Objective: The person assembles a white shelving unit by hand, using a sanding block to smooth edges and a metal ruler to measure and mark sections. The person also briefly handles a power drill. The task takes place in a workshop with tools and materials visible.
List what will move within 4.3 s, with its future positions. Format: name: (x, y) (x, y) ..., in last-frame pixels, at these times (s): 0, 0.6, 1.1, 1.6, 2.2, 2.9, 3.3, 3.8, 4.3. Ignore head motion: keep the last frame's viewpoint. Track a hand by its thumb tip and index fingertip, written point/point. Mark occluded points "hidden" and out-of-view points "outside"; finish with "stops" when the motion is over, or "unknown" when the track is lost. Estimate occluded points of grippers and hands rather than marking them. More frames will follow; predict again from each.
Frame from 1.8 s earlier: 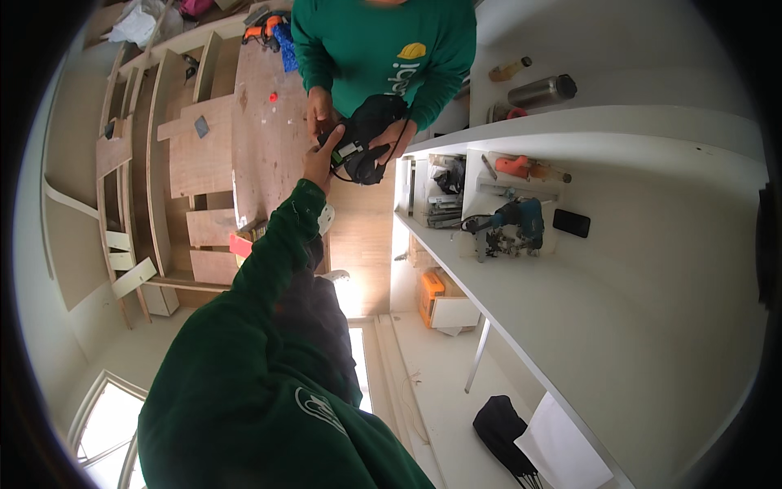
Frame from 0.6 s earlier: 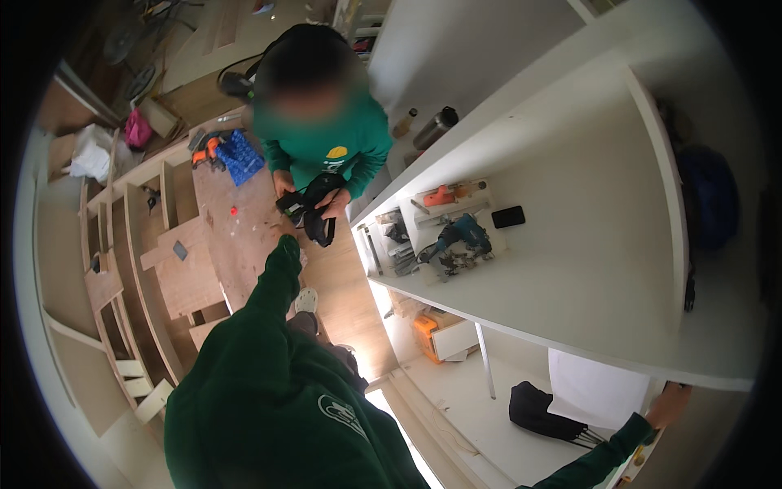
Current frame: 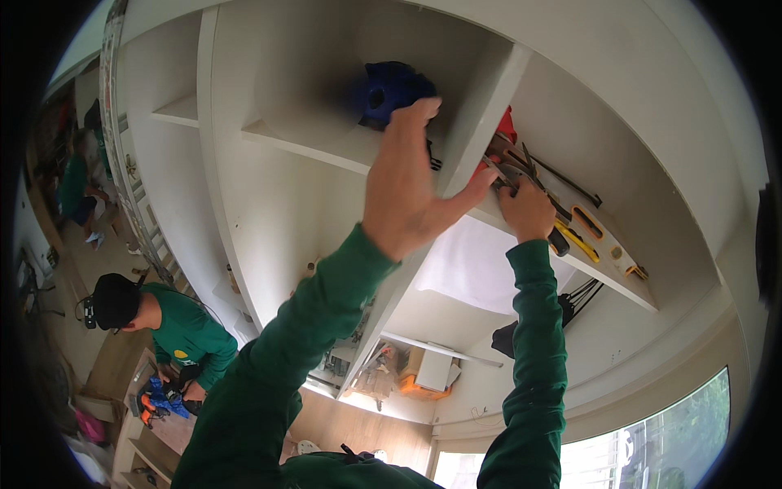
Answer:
long flat metal file: (523, 163) (534, 162) (576, 69) (528, 40) (533, 50) (534, 48) (537, 59) (537, 49) (542, 43)
left hand: (469, 173)/(436, 105) (490, 116)/(476, 71) (517, 64)/(488, 33) (529, 76)/(503, 37) (536, 61)/(509, 50) (529, 75)/(512, 40) (529, 69)/(512, 29) (531, 65)/(511, 15) (533, 66)/(510, 9)
right hand: (510, 189)/(519, 187) (542, 210)/(550, 202) (577, 162)/(573, 152) (534, 90)/(541, 119) (533, 76)/(539, 102) (538, 77)/(541, 101) (540, 85)/(544, 111) (543, 80)/(544, 103) (545, 75)/(547, 97)

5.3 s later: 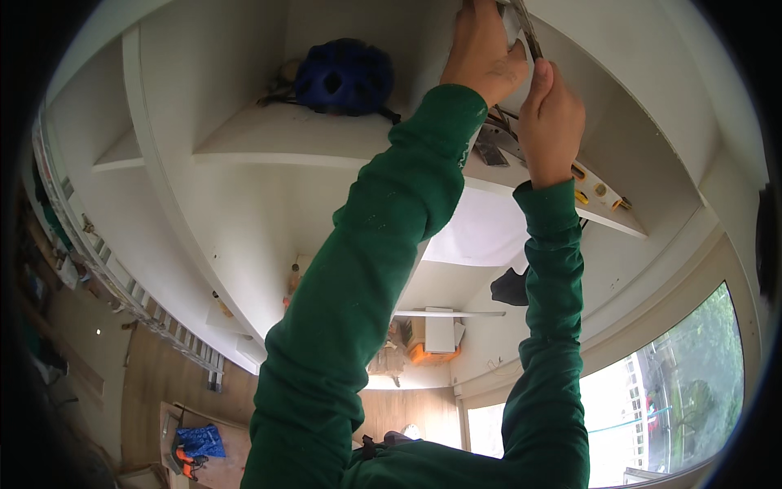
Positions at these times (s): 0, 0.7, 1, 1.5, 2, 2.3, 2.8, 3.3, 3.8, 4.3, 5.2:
long flat metal file: (528, 31) (536, 31) (543, 25) (524, 31) (527, 39) (535, 41) (531, 50) (532, 55) (528, 50) (529, 38) (525, 49)
left hand: (516, 39)/outside (507, 34)/outside (505, 38)/outside (501, 37)/outside (496, 35)/outside (497, 35)/outside (497, 35)/outside (503, 30)/outside (499, 35)/outside (499, 30)/outside (496, 29)/outside
right hand: (531, 53)/(531, 72) (540, 56)/(534, 65) (545, 53)/(536, 61) (528, 48)/(532, 66) (532, 54)/(529, 68) (535, 62)/(534, 82) (539, 72)/(534, 87) (540, 79)/(531, 102) (531, 73)/(523, 91) (528, 72)/(524, 92) (522, 80)/(518, 102)

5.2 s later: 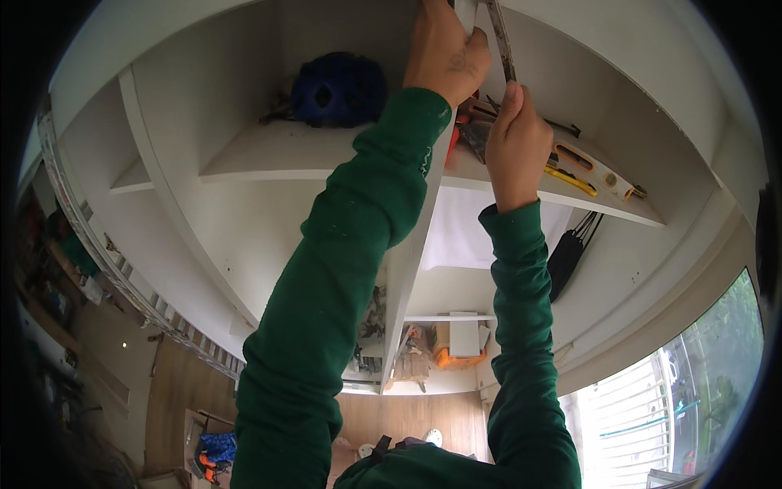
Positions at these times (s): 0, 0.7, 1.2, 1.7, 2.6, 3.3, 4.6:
long flat metal file: (501, 42) (502, 34) (487, 359) (439, 385) (443, 372) (501, 32) (498, 27)
left hand: (468, 26)/outside (466, 22)/outside (460, 30)/(423, 10) (460, 13)/outside (457, 60)/(399, 28) (479, 17)/outside (482, 25)/outside
right hand: (501, 74)/(504, 96) (507, 70)/(500, 93) (479, 385)/(466, 394) (448, 413)/(441, 422) (452, 399)/(450, 396) (518, 102)/(518, 95) (508, 71)/(510, 97)

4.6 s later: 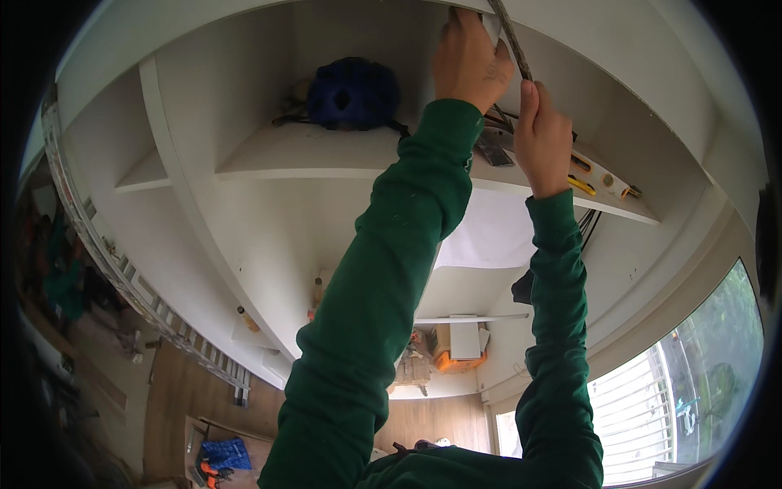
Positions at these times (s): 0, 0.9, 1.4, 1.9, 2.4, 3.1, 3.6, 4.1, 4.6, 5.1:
long flat metal file: (513, 42) (518, 48) (522, 54) (536, 46) (520, 61) (495, 45) (493, 41) (472, 32) (485, 36) (484, 22)
left hand: (498, 38)/(466, 8) (494, 65)/(457, 11) (494, 65)/(459, 8) (494, 65)/(457, 6) (489, 61)/(451, 4) (481, 50)/(429, 9) (478, 54)/(434, 6) (480, 48)/outside (472, 50)/outside (479, 53)/(433, 7)
right hand: (522, 82)/(521, 104) (520, 84)/(516, 105) (523, 95)/(515, 114) (526, 94)/(518, 113) (515, 104)/(508, 118) (498, 88)/(501, 102) (499, 89)/(503, 106) (492, 94)/(496, 110) (503, 99)/(507, 119) (499, 80)/(501, 95)

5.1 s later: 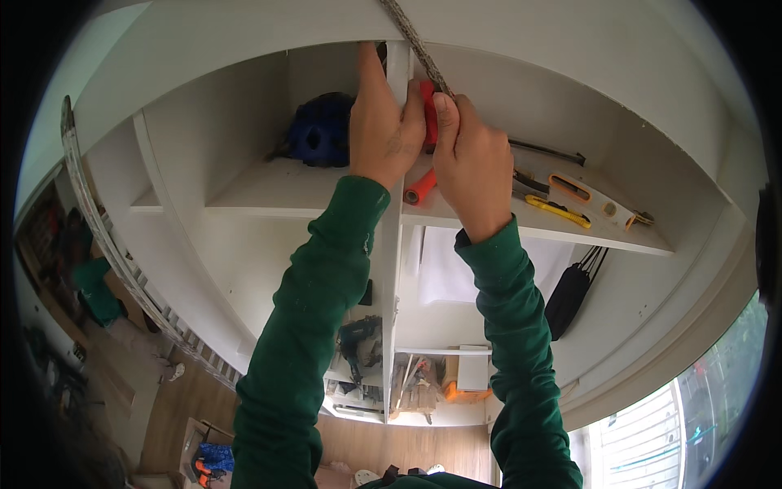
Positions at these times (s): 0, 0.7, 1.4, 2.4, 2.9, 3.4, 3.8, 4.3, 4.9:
long flat metal file: (418, 49) (425, 62) (519, 156) (540, 197) (534, 196) (526, 194) (525, 191) stops
left hand: (418, 84)/(368, 43) (419, 80)/(363, 32) (423, 83)/(374, 42) (401, 51)/(407, 43) (390, 24)/(389, 19) (405, 48)/(408, 36) (403, 44)/(403, 40) (350, 47)/(343, 31) (395, 29)/(388, 23)
right hand: (437, 112)/(450, 127) (449, 129)/(458, 146) (492, 220)/(477, 227) (519, 226)/(502, 215) (515, 227)/(501, 213) (510, 225)/(497, 215) stops

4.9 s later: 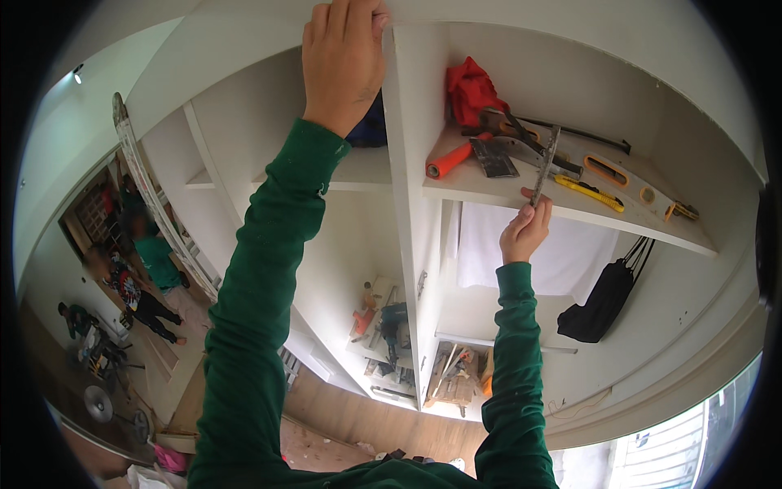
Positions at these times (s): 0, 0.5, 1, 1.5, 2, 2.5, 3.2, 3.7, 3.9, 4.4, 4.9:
long flat metal file: (546, 167) (542, 170) (534, 168) (535, 166) (455, 32) (420, 23) (432, 10) (444, 27) (447, 26) (448, 31) (441, 23)
left hand: (379, 18)/(372, 13) (383, 28)/(383, 21) (311, 45)/(303, 54) (421, 39)/(389, 19) (430, 38)/(398, 22) (441, 41)/(405, 20) (448, 64)/(391, 23) (450, 64)/(388, 18) (442, 60)/(390, 22) (445, 58)/(382, 16) (448, 60)/(385, 17)
right hand: (532, 204)/(524, 195) (528, 204)/(521, 194) (522, 203)/(517, 200) (527, 210)/(527, 200) (478, 122)/(485, 108) (458, 84)/(480, 95) (454, 67)/(478, 78) (464, 70)/(486, 85) (463, 73)/(487, 84) (453, 62)/(476, 76) (455, 66)/(479, 81)

